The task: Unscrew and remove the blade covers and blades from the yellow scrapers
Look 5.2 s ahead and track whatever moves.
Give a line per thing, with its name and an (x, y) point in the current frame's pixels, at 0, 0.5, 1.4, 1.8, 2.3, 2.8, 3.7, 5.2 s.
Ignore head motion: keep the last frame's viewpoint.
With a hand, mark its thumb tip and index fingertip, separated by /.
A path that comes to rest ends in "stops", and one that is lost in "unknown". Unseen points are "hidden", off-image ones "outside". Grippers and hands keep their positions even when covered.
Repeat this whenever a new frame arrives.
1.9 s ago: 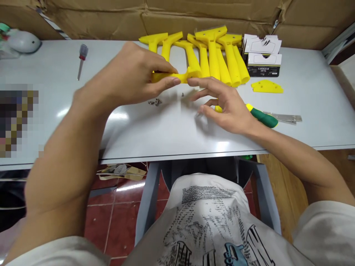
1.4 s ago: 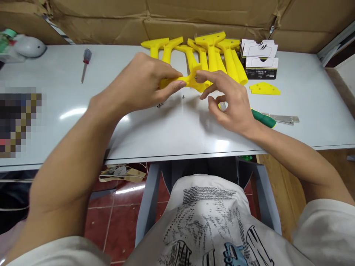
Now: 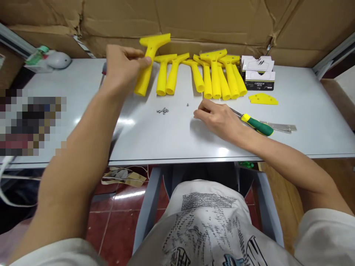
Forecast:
yellow scraper: (148, 65) (154, 69) (155, 71) (156, 64) stops
yellow blade cover: hidden hidden (221, 125) (217, 126) (213, 127) (189, 107) (171, 120) (197, 125)
metal scraper blade: hidden hidden hidden hidden hidden hidden (167, 117) (199, 117)
left hand: (161, 52)/(147, 53) (178, 69)/(167, 50) (160, 66)/(161, 61) (141, 45)/(144, 46) (149, 56)/(153, 59) (157, 59)/(158, 66) (160, 64)/(158, 67) (157, 68)/(156, 68)
right hand: (205, 111)/(197, 117) (201, 112)/(194, 118) (212, 106)/(218, 108) (227, 119)/(221, 112) (211, 120)/(211, 123) (195, 103)/(182, 92) (180, 108)/(176, 115) (203, 121)/(203, 118)

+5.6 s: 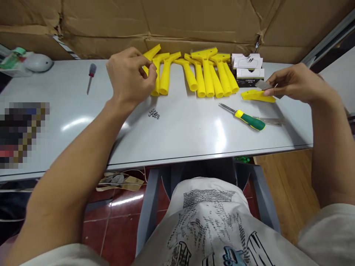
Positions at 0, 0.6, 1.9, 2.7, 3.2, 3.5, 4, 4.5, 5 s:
yellow scraper: (189, 73) (189, 73) (189, 73) (189, 73) (189, 73) (186, 66) (187, 50) (197, 11) (246, 9)
yellow blade cover: (221, 112) (255, 97) (255, 97) (257, 96) (257, 95) stops
metal scraper blade: (231, 102) (264, 88) (271, 117) (266, 115) stops
left hand: (156, 69)/(152, 71) (146, 69)/(146, 66) (153, 71)/(152, 70) (150, 71)/(151, 69) (165, 72)/(160, 64) (175, 94)/(171, 73) (169, 97)/(166, 70) (164, 99)/(162, 73) (175, 93)/(178, 73)

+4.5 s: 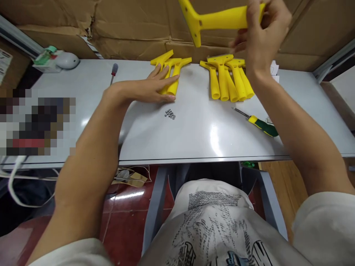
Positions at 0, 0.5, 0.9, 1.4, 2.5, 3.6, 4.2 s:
yellow scraper: (219, 20) (270, 20) (249, 51) (211, 74) (212, 117) (213, 122) (213, 126)
green and yellow screwdriver: (258, 123) (258, 123) (258, 123) (258, 123) (350, 65) (268, 91) (266, 93)
metal scraper blade: hidden hidden (269, 5) (214, 24) (239, 131) stops
left hand: (178, 100)/(177, 75) (189, 95)/(192, 76) (191, 95)/(189, 73) (218, 87)/(225, 76) (209, 114)/(222, 108) (217, 125)/(215, 118) (217, 128)/(213, 122)
right hand: outside/(252, 17) (278, 48)/(278, 44) (242, 89)/(234, 78) (216, 127)/(205, 109) (308, 40)/(296, 37) (257, 79)/(269, 81) (252, 77)/(269, 81)

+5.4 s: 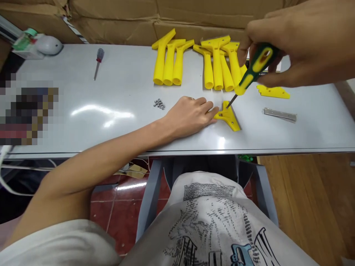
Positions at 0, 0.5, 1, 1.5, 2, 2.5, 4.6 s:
green and yellow screwdriver: (251, 74) (251, 74) (251, 73) (250, 75) (246, 72) (269, 92) (261, 95)
right hand: outside/(283, 35) (236, 51)/(264, 59) (229, 64)/(260, 60) (247, 77)/(243, 65) (234, 79)/(230, 61) (272, 89)/(265, 81) (259, 104)/(255, 81)

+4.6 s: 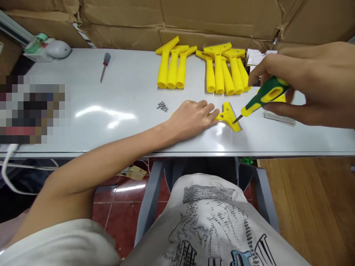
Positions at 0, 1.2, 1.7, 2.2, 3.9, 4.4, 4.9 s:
yellow scraper: (215, 117) (214, 116) (215, 116) (214, 115) (214, 115) (209, 113) (209, 107)
green and yellow screwdriver: (260, 100) (256, 92) (258, 95) (260, 99) (293, 82) (257, 118) hidden
metal scraper blade: (236, 116) (235, 114) (235, 114) (235, 114) (233, 115) (233, 115) (233, 107)
left hand: (213, 119)/(212, 113) (212, 118)/(212, 112) (212, 118)/(212, 112) (211, 118)/(212, 113) (208, 117)/(212, 109) (209, 116)/(205, 114) (209, 112)/(203, 105)
right hand: (258, 108)/(254, 85) (264, 55)/(272, 55) unknown

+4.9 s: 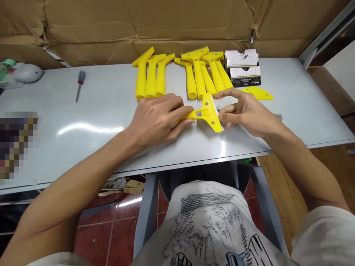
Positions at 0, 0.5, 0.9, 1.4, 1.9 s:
yellow scraper: (193, 115) (189, 111) (190, 105) (184, 111) (180, 112)
metal scraper blade: (217, 112) (215, 107) (218, 102) (218, 109) (221, 114)
yellow blade cover: hidden hidden hidden (218, 116) (210, 116)
left hand: (193, 119)/(188, 113) (192, 118)/(189, 107) (189, 114)/(187, 100) (188, 116)/(185, 108) (178, 109)/(186, 111)
right hand: (214, 121)/(213, 100) (212, 117)/(213, 101) (220, 112)/(220, 105) (223, 117)/(221, 111) (212, 110)/(205, 112)

